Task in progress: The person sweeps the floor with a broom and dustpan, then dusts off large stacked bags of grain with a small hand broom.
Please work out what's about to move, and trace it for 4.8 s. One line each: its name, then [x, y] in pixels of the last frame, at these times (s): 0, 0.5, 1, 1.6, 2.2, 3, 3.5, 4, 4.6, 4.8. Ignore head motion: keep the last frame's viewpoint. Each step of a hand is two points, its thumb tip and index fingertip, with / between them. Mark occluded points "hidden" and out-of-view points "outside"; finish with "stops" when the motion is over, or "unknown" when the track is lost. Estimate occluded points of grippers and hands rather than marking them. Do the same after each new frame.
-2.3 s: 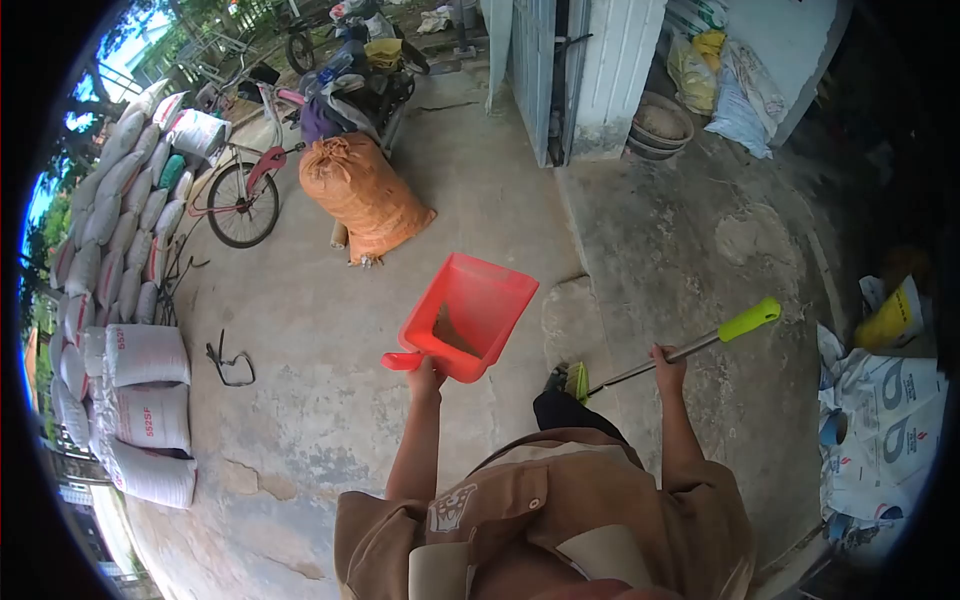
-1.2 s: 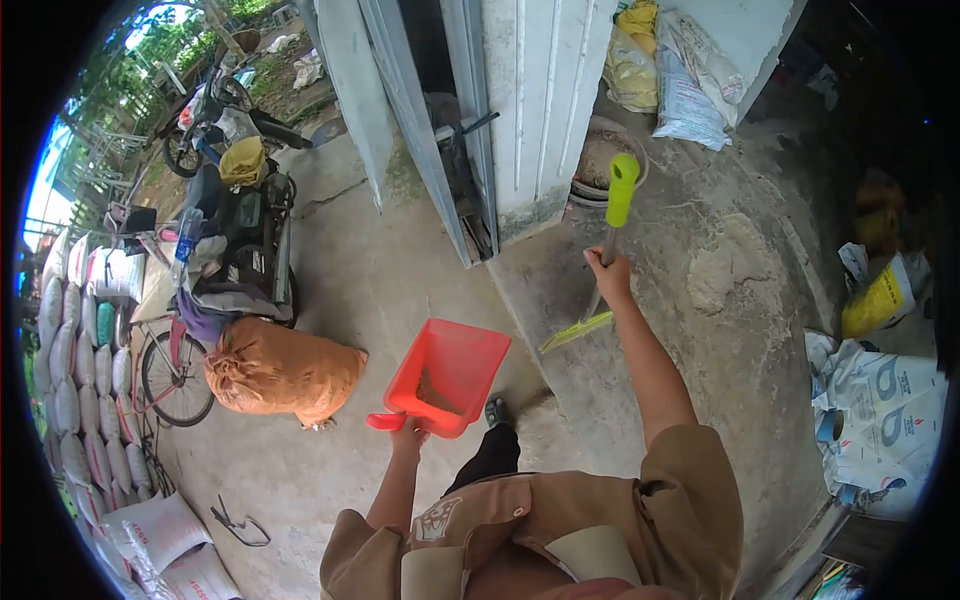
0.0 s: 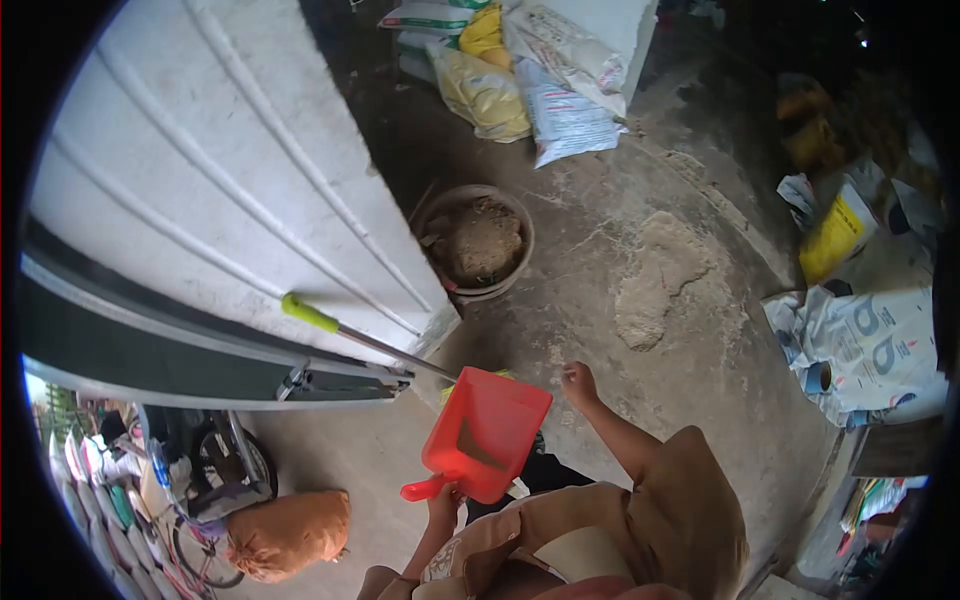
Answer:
red plastic dustpan: [486, 435] [523, 265] [484, 198] [464, 177] [502, 200] [472, 202] [470, 204] [477, 225] stops
left hand: [452, 482]/[446, 472] [493, 298]/[481, 294] [474, 209]/[459, 200] [475, 178]/[473, 177] [485, 213]/[462, 214] [482, 208]/[472, 225] [502, 215]/[485, 234] [526, 306]/[532, 314] [382, 334]/[344, 365] [362, 331]/[344, 356]
right hand: [564, 375]/[566, 369] [642, 403]/[650, 396] [667, 320]/[673, 316] [656, 266]/[659, 267] [674, 288]/[676, 289] [649, 226]/[649, 226] [633, 209]/[634, 209] [601, 212]/[599, 208] [510, 242]/[496, 247] [469, 241]/[459, 249]

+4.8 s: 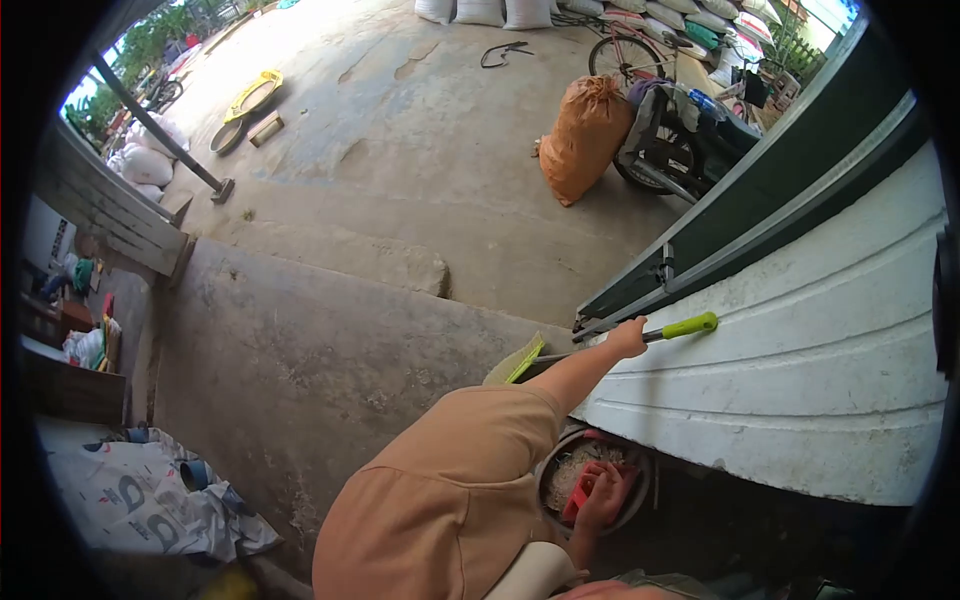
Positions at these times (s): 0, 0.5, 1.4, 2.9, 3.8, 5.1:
long broom with lime green head and grip: [612, 345] [582, 373] [473, 364] [391, 306] [378, 254] [293, 253]
left hand: [642, 349]/[643, 319] [585, 388]/[583, 380] [485, 381]/[481, 372] [401, 313]/[401, 310] [396, 255]/[393, 253] [298, 247]/[297, 251]
right hand: [605, 474]/[609, 463] [641, 381]/[658, 364] [435, 325]/[434, 334] [318, 299]/[322, 301] [257, 209]/[270, 220] [235, 229]/[241, 233]

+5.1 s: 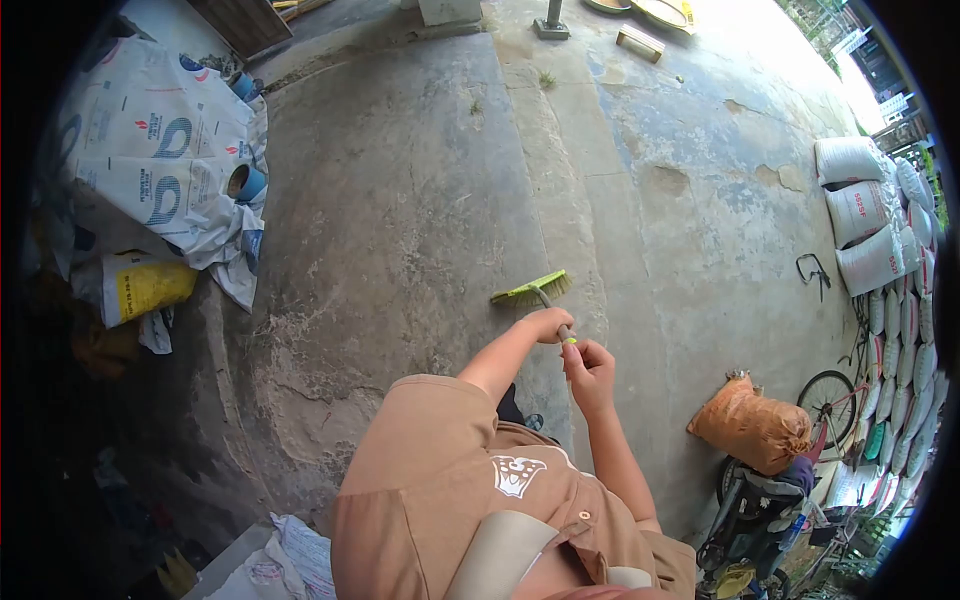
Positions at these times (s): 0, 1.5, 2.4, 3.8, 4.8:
long broom with lime green head and grip: [558, 322] [576, 193] [534, 86] [572, 20] [641, 60]
left hand: [570, 338]/[564, 332] [567, 218]/[557, 218] [536, 122]/[539, 120] [567, 54]/[569, 53] [631, 86]/[639, 89]
right hand: [567, 346]/[566, 359] [636, 200]/[632, 209] [518, 68]/[521, 74] outside/[604, 2] [653, 41]/[647, 42]

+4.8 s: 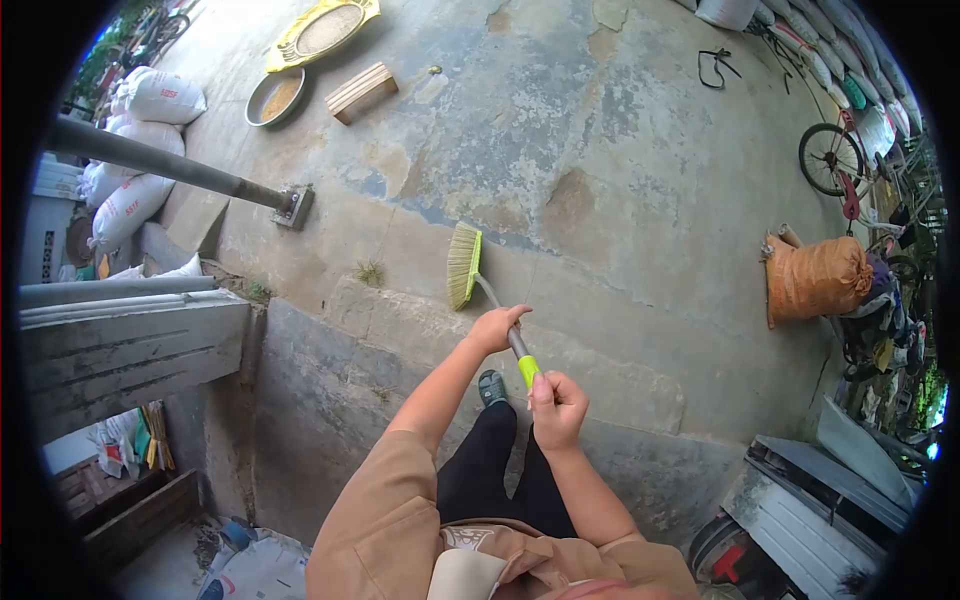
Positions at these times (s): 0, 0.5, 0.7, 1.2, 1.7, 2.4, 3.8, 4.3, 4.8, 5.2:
long broom with lime green head and grip: [507, 325] [540, 370] [612, 371] [679, 399] [747, 464] outside outside outside outside outside
left hand: [518, 329]/[527, 314] [533, 365]/[535, 360] [598, 365]/[603, 361] [649, 390]/[655, 383] [714, 454]/[716, 449] [676, 591]/[681, 588] outside outside outside outside
right hand: [535, 379]/[534, 396] [586, 442]/[590, 452] [648, 436]/[649, 447] [734, 453]/[729, 461] [770, 544]/[767, 546] outside outside outside outside outside

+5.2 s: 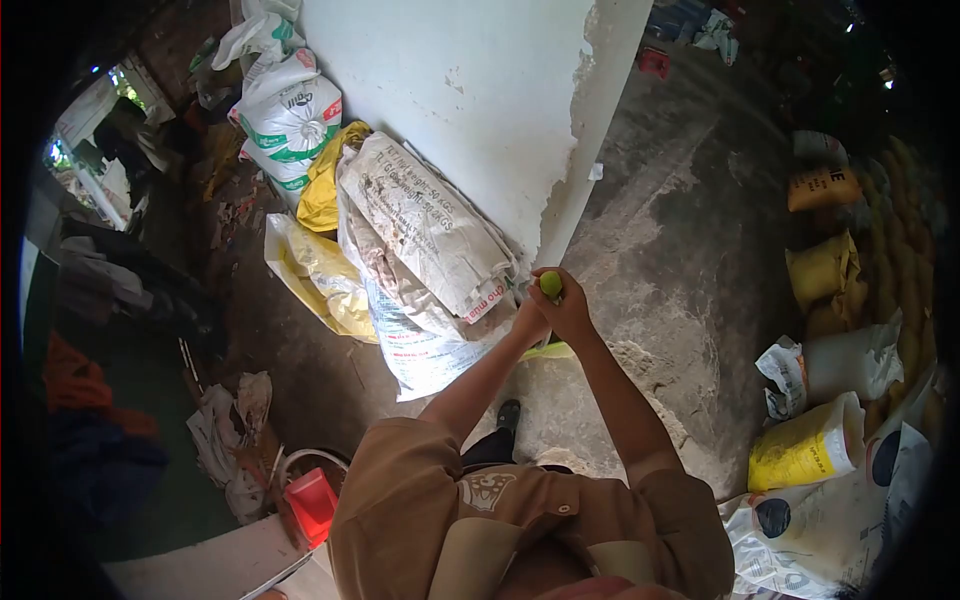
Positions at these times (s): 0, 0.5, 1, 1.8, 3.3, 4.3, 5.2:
long broom with lime green head and grip: [546, 312] [519, 208] [534, 199] [631, 264] hidden hidden [832, 269]
small hand broom with dark handle: hidden hidden hidden hidden hidden [867, 267] [898, 291]
left hand: [562, 304]/[555, 289] [521, 222]/[516, 222] [498, 211]/[490, 216] [589, 285]/[584, 288] [787, 248]/[781, 244] [829, 217]/[825, 217] [845, 241]/[842, 239]
right hand: [530, 291]/[537, 273] [533, 246]/[540, 227] [610, 340]/[619, 332] [689, 435]/[699, 431] [810, 346]/[807, 355] [862, 272]/[863, 278] [897, 287]/[899, 298]

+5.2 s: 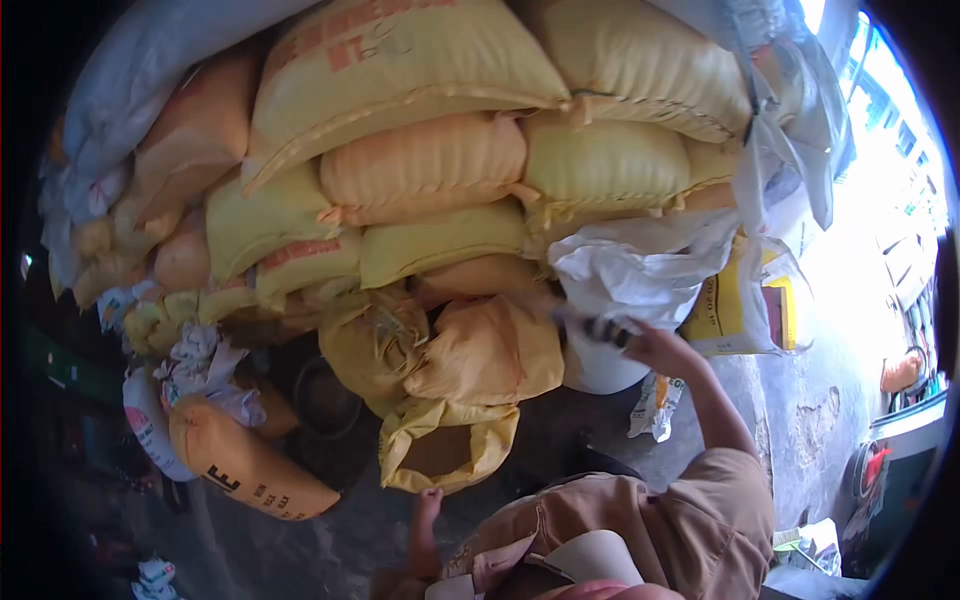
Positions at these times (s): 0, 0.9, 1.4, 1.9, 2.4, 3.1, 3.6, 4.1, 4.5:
small hand broom with dark handle: [578, 319] [672, 198] [595, 197] [496, 209] [428, 268] [612, 51] outside [552, 114] [753, 119]
left hand: [442, 491]/[436, 493] [488, 423]/[479, 422] [445, 445]/[437, 445] [426, 494]/[423, 495] unknown
right hand: [629, 357]/[629, 320] [677, 259]/[689, 229] [599, 264]/[612, 233] [518, 271]/[529, 240] [482, 299]/[480, 268] [661, 182]/[688, 131] [614, 19]/[610, 18] [658, 201]/[643, 163] [767, 186]/[772, 166]

